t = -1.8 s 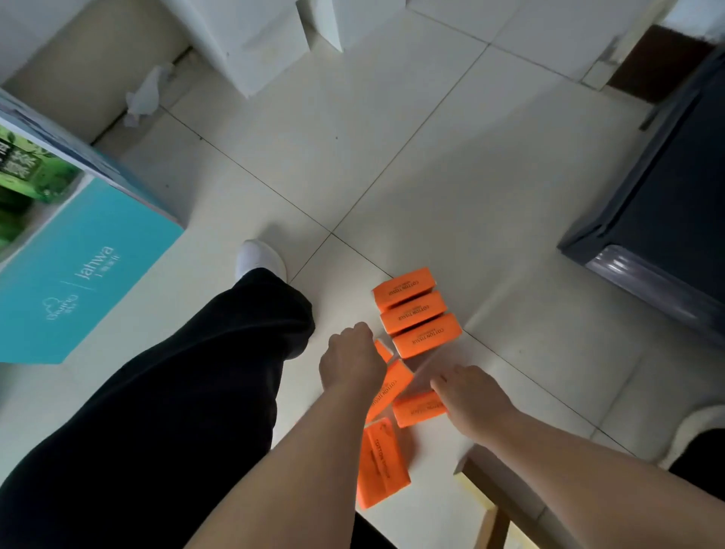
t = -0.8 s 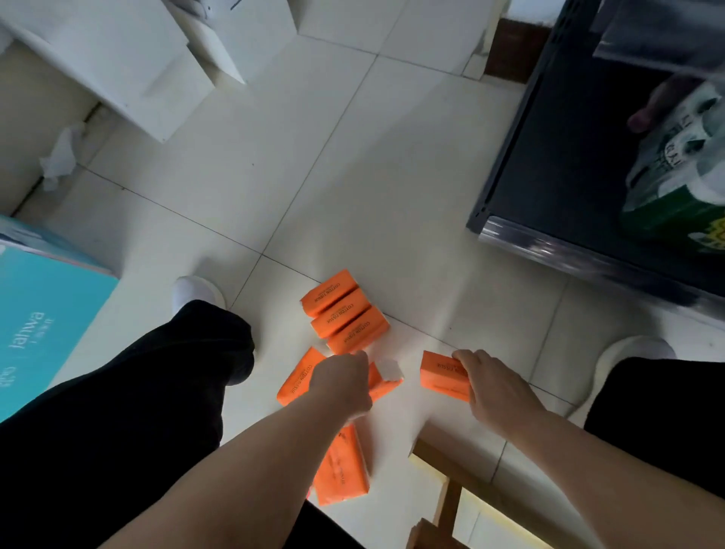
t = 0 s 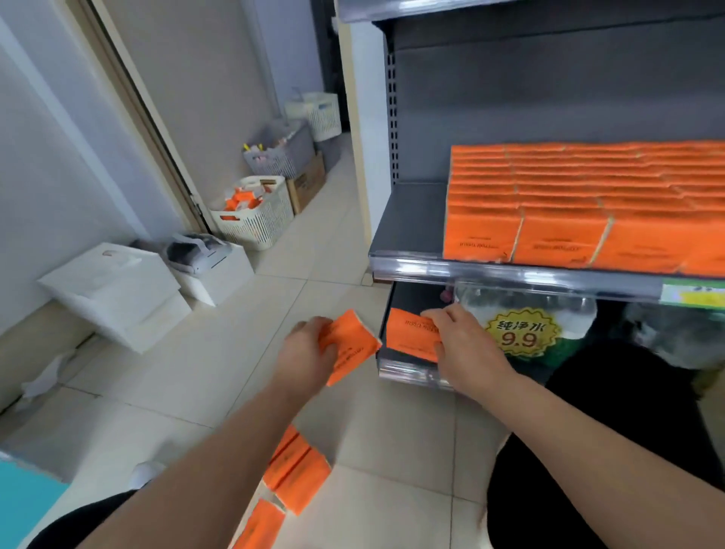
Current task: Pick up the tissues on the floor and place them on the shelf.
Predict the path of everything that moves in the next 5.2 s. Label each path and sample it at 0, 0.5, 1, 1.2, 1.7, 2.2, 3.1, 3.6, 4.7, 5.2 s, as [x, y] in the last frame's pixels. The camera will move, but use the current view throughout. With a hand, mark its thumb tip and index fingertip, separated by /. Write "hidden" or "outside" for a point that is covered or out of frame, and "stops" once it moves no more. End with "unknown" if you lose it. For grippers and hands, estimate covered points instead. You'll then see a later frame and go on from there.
orange tissue pack: [416, 335] [401, 169] [411, 153] [414, 161] [425, 150] stops
orange tissue pack: [347, 345] [338, 200] [382, 170] [387, 174] [411, 171] [425, 178] [423, 167] stops
orange tissue pack: [261, 526] [261, 526] [261, 526] [261, 526] [261, 526] [261, 526] [261, 526] [261, 526] [262, 510] [277, 525]
left hand: [334, 345]/[332, 325] [322, 191]/[319, 183] [366, 154]/[368, 147] [371, 157]/[372, 148] [391, 158]/[403, 142] [414, 166]/[411, 152] [300, 319]/[291, 291] [253, 503]/[250, 486] [254, 521]/[245, 515] [265, 509]/[261, 507]
right hand: [438, 344]/[422, 310] [418, 168]/[412, 149] [429, 143]/[416, 132] [430, 145]/[422, 140] [468, 152]/[462, 149] [468, 160]/[470, 150] [327, 289]/[331, 275] [329, 441]/[325, 434] [325, 484]/[309, 476] [332, 471]/[324, 458]

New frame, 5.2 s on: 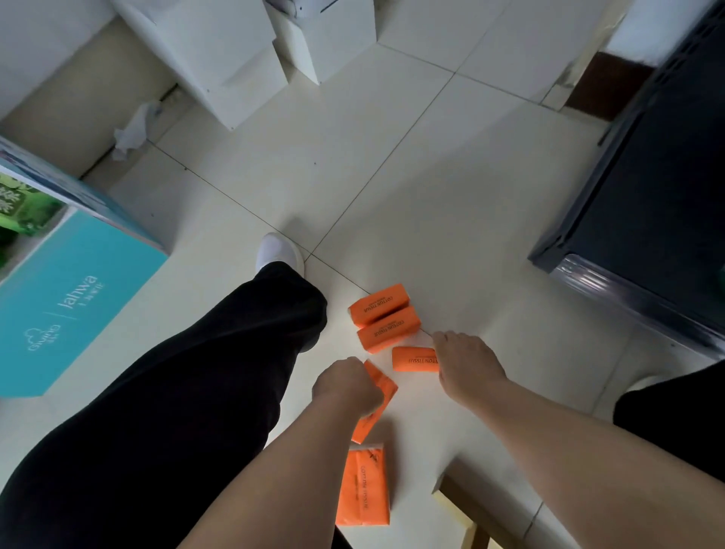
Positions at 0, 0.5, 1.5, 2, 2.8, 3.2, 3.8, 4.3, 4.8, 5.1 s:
orange tissue pack: [373, 401] [437, 340] outside outside outside outside stops
orange tissue pack: [418, 360] [510, 330] outside outside outside stops
left hand: [364, 384]/[357, 375] [420, 317]/[406, 316] outside outside outside outside [426, 306]/[437, 259] [355, 358]/[361, 335] [339, 345]/[335, 318] [336, 342]/[333, 314]
right hand: [448, 370]/[440, 349] [548, 345]/[536, 322] outside outside unknown

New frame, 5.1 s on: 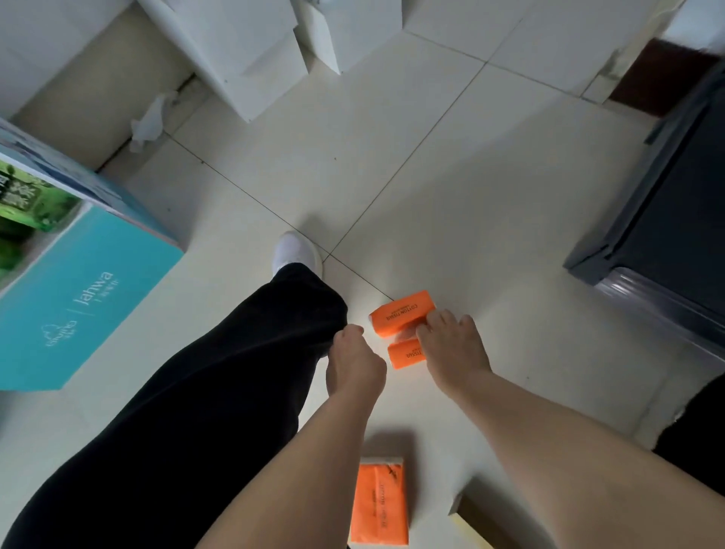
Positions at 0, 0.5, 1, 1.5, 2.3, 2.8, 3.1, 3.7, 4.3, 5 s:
orange tissue pack: [410, 352] [518, 386] [540, 374] [698, 303] outside outside outside stops
orange tissue pack: [402, 312] [410, 309] [458, 320] [580, 200] outside outside outside outside outside outside
left hand: [358, 353]/[354, 322] [394, 327]/[394, 296] [434, 331]/[438, 313] [564, 234]/[581, 171] unknown
right hand: [434, 350]/[424, 337] [554, 428]/[545, 394] [566, 377]/[555, 353] outside unknown

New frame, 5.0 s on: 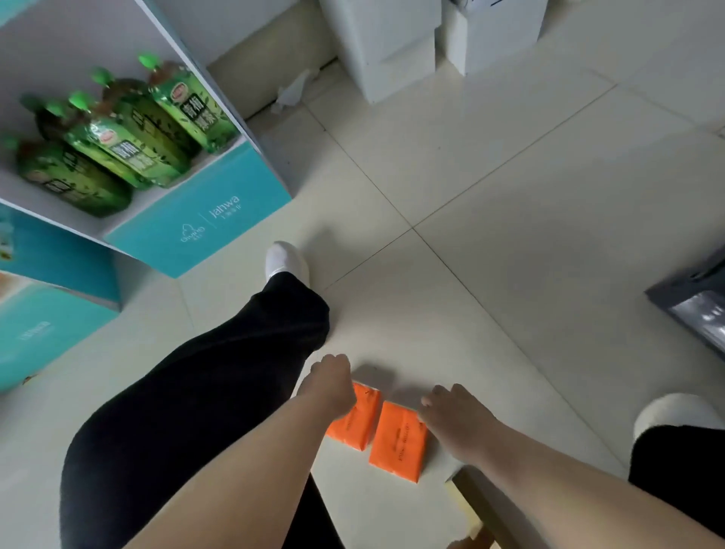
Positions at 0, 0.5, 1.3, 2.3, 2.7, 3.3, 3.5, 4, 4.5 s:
orange tissue pack: [400, 440] [438, 420] [454, 426] [529, 338] outside hidden hidden hidden hidden
orange tissue pack: [356, 415] [362, 411] [383, 397] [442, 322] outside hidden hidden hidden hidden
left hand: [339, 381]/[345, 366] [348, 392]/[349, 379] [392, 391]/[359, 381] [430, 332]/[420, 309] [709, 261]/[701, 177] unknown
right hand: [443, 410]/[426, 413] [464, 442]/[446, 421] [450, 420]/[454, 389] [540, 355]/[551, 324] outside unknown

